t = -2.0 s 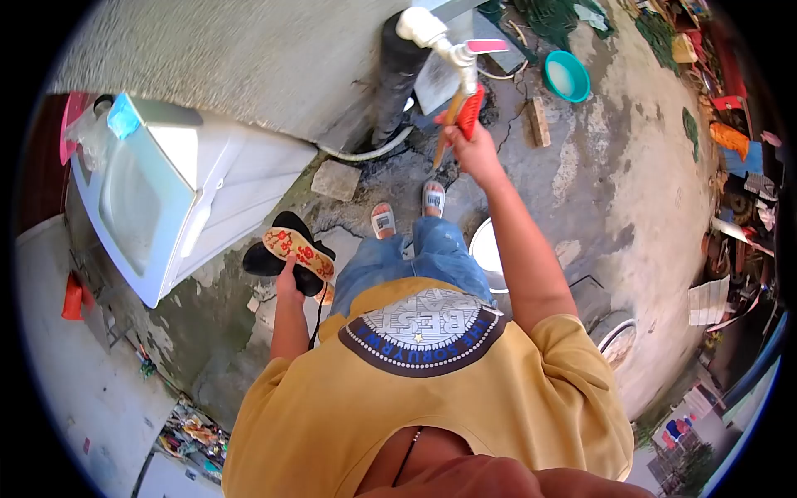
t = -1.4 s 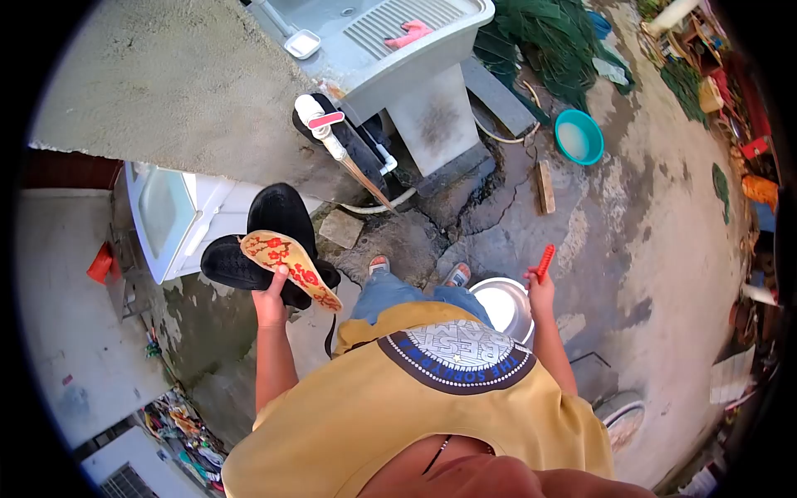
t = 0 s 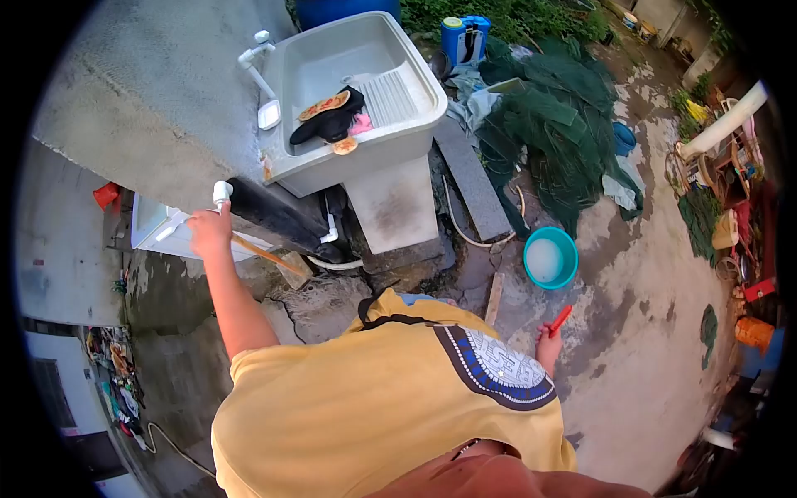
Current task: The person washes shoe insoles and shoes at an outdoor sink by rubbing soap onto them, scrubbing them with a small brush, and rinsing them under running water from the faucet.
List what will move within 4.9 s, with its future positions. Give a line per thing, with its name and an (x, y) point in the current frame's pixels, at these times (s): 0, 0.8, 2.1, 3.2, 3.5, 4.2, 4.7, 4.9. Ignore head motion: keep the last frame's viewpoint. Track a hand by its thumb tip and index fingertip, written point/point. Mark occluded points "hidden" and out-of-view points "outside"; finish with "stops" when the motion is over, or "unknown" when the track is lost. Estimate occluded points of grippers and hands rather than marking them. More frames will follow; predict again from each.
red scrub brush: (560, 320) (570, 193) (408, 45) (388, 121) (382, 118) stops
left hand: (224, 203)/(202, 219) (338, 129)/(330, 116) (376, 119)/(374, 115) (374, 94)/(361, 93) (369, 88)/(355, 91) (493, 58)/(490, 65) (489, 38)/(484, 38) (491, 39)/(490, 46)
right hand: (544, 329)/(544, 324) (564, 197)/(560, 194) (416, 34)/(408, 34) (351, 77)/(344, 81) (341, 41)/(332, 43) (432, 5)/(433, 9) (436, 14)/(436, 18) (439, 11)/(436, 17)

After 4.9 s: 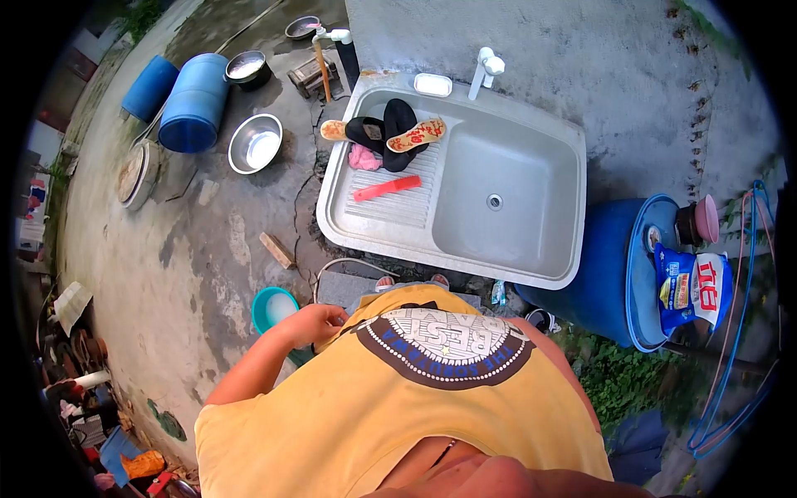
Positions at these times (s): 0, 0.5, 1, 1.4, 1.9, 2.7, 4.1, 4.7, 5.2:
red scrub brush: (387, 188) (387, 188) (387, 188) (387, 188) (387, 188) (387, 188) (387, 188) (397, 184) (439, 202)
left hand: (347, 330)/(348, 325) (353, 312)/(356, 318) (343, 314)/(352, 322) (342, 303)/(342, 306) (346, 217)/(351, 212) (392, 191)/(388, 174) (388, 191)/(389, 174) (386, 188)/(385, 175) (421, 220)/(420, 202)
right hand: (489, 337)/(486, 330) (484, 319)/(484, 313) (483, 319)/(478, 316) (463, 324)/(465, 321) (459, 266)/(460, 260) (471, 207)/(471, 206) (448, 186)/(454, 166) (472, 239)/(475, 228) (428, 202)/(426, 198)

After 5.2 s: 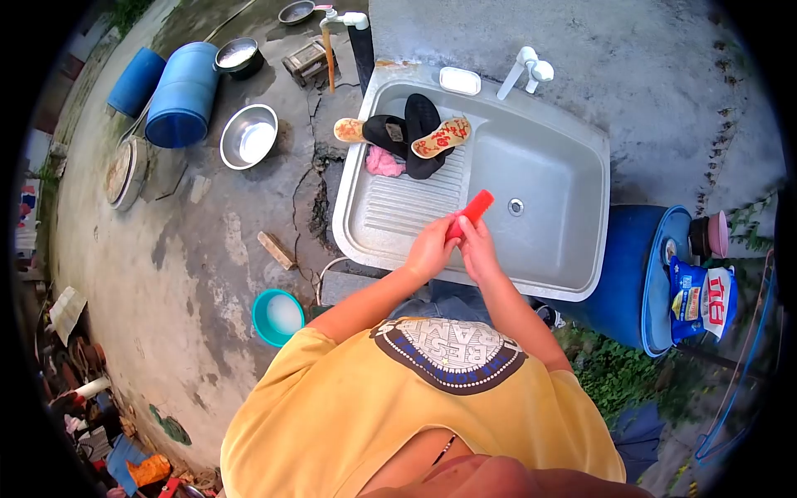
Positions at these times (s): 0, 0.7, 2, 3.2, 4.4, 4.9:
red scrub brush: (470, 214) (443, 167) (531, 208) stops
tan insole with red flowers: (441, 138) (443, 138) (512, 183) (431, 176) (401, 175) (401, 175)
tan insole with red flowers: (349, 129) hidden hidden hidden (524, 212) (438, 187)
black cloth shoe: (386, 133) (386, 137) (493, 211) (502, 213) (497, 176) (497, 176)
pink cloth: (384, 162) (384, 162) (385, 150) (414, 65) stops
left hand: (455, 237)/(453, 218) (384, 142)/(359, 124) (417, 164)/(422, 143) (435, 222)/(442, 192) (411, 206)/(419, 185) (410, 198)/(405, 178)
right hand: (462, 219)/(458, 212) (428, 158)/(434, 159) (523, 203)/(520, 197) (481, 239)/(485, 227) (518, 214)/(518, 219) (455, 226)/(450, 225)

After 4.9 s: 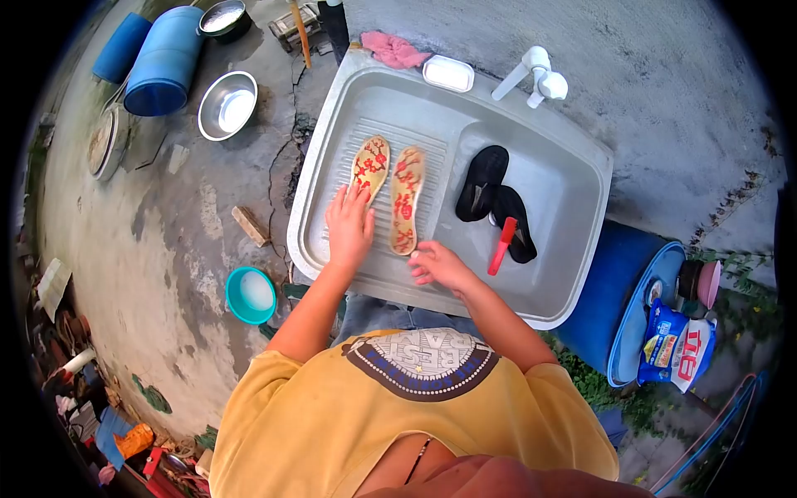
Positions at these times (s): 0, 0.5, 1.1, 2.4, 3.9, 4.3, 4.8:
tan insole with red flowers: (406, 200) (405, 192) (404, 189) (396, 231) (387, 203) (402, 256) (388, 195)
white soap bar: (448, 73) (439, 73) (442, 83) (407, 181) (364, 249) (366, 205) (362, 217)
left hand: (371, 214)/(367, 191) (405, 243)/(408, 214) (396, 221)/(379, 185) (393, 221)/(402, 201) (343, 181)/(394, 168) (350, 182)/(405, 175) (344, 174)/(399, 167)
right hand: (419, 250)/(415, 244) (449, 81)/(453, 73) (450, 91)/(455, 90) (396, 181)/(400, 160) (362, 255)/(357, 229) (366, 217)/(364, 188) (375, 204)/(376, 176)

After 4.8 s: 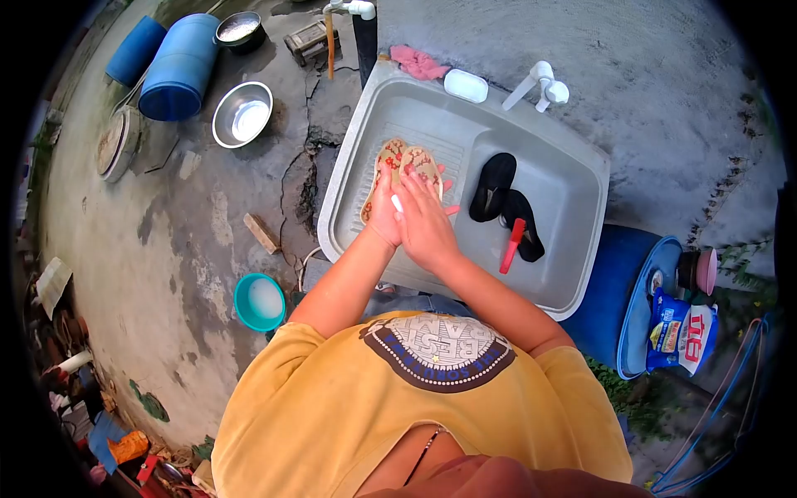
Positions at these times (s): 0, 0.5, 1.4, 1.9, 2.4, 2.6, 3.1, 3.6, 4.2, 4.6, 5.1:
tan insole with red flowers: (421, 183) (404, 168) (414, 169) (424, 223) (422, 229) (422, 233) (427, 231) (422, 239) (420, 217) (434, 210) (431, 177)
white soap bar: (397, 203) (409, 213) (429, 202) (433, 174) (425, 177) (425, 193) (444, 177) (437, 180) (471, 176) (429, 195) (420, 206)
left hand: (383, 163)/(430, 160) (380, 153)/(407, 140) (417, 179)/(421, 176) (410, 180)/(449, 187) (415, 188)/(445, 191) (416, 197)/(443, 202) (422, 200)/(445, 204) (420, 194)/(446, 207) (410, 181)/(435, 189) (411, 180)/(440, 181) (420, 177)/(451, 182)
right hand: (409, 191)/(411, 166) (405, 221)/(407, 188) (428, 208)/(424, 187) (425, 170)/(428, 155) (420, 177)/(423, 163) (420, 191)/(422, 176) (437, 196)/(435, 179) (436, 189)/(437, 173) (473, 176)/(474, 160) (424, 202)/(433, 174) (421, 215)/(429, 186)

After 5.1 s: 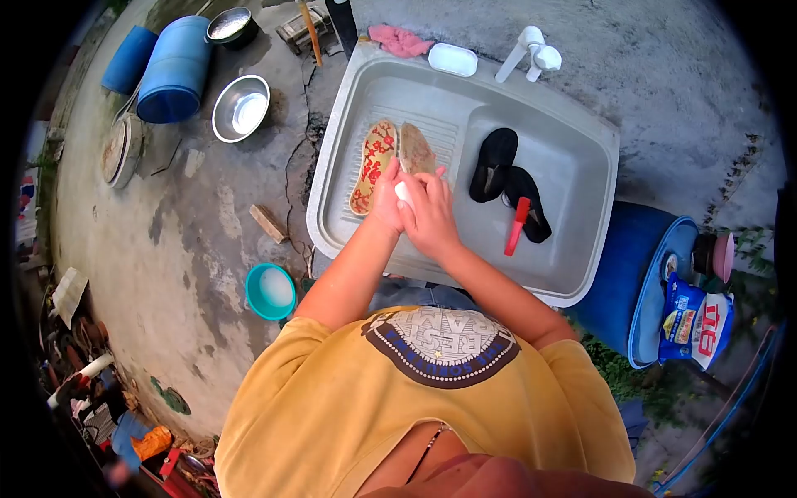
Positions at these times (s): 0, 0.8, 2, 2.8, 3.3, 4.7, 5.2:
tan insole with red flowers: (372, 167) (372, 167) (393, 212) (413, 229) (414, 209) (395, 170) (370, 162)
tan insole with red flowers: (417, 159) (431, 135) (415, 138) stops
white soap bar: (403, 192) (438, 178) (396, 171) hidden hidden (395, 211) (406, 187)
left hand: (405, 160)/(439, 164) (429, 184)/(438, 171) (394, 186)/(414, 180) (397, 177)/(428, 176) (399, 172)/(428, 166) (368, 157)/(416, 151) (358, 151)/(379, 132)
right hand: (405, 201)/(411, 171) (430, 168)/(432, 158) (392, 181)/(391, 157) (404, 176)/(406, 151) (402, 202)/(400, 177) (399, 218)/(395, 189) (404, 196)/(408, 168)

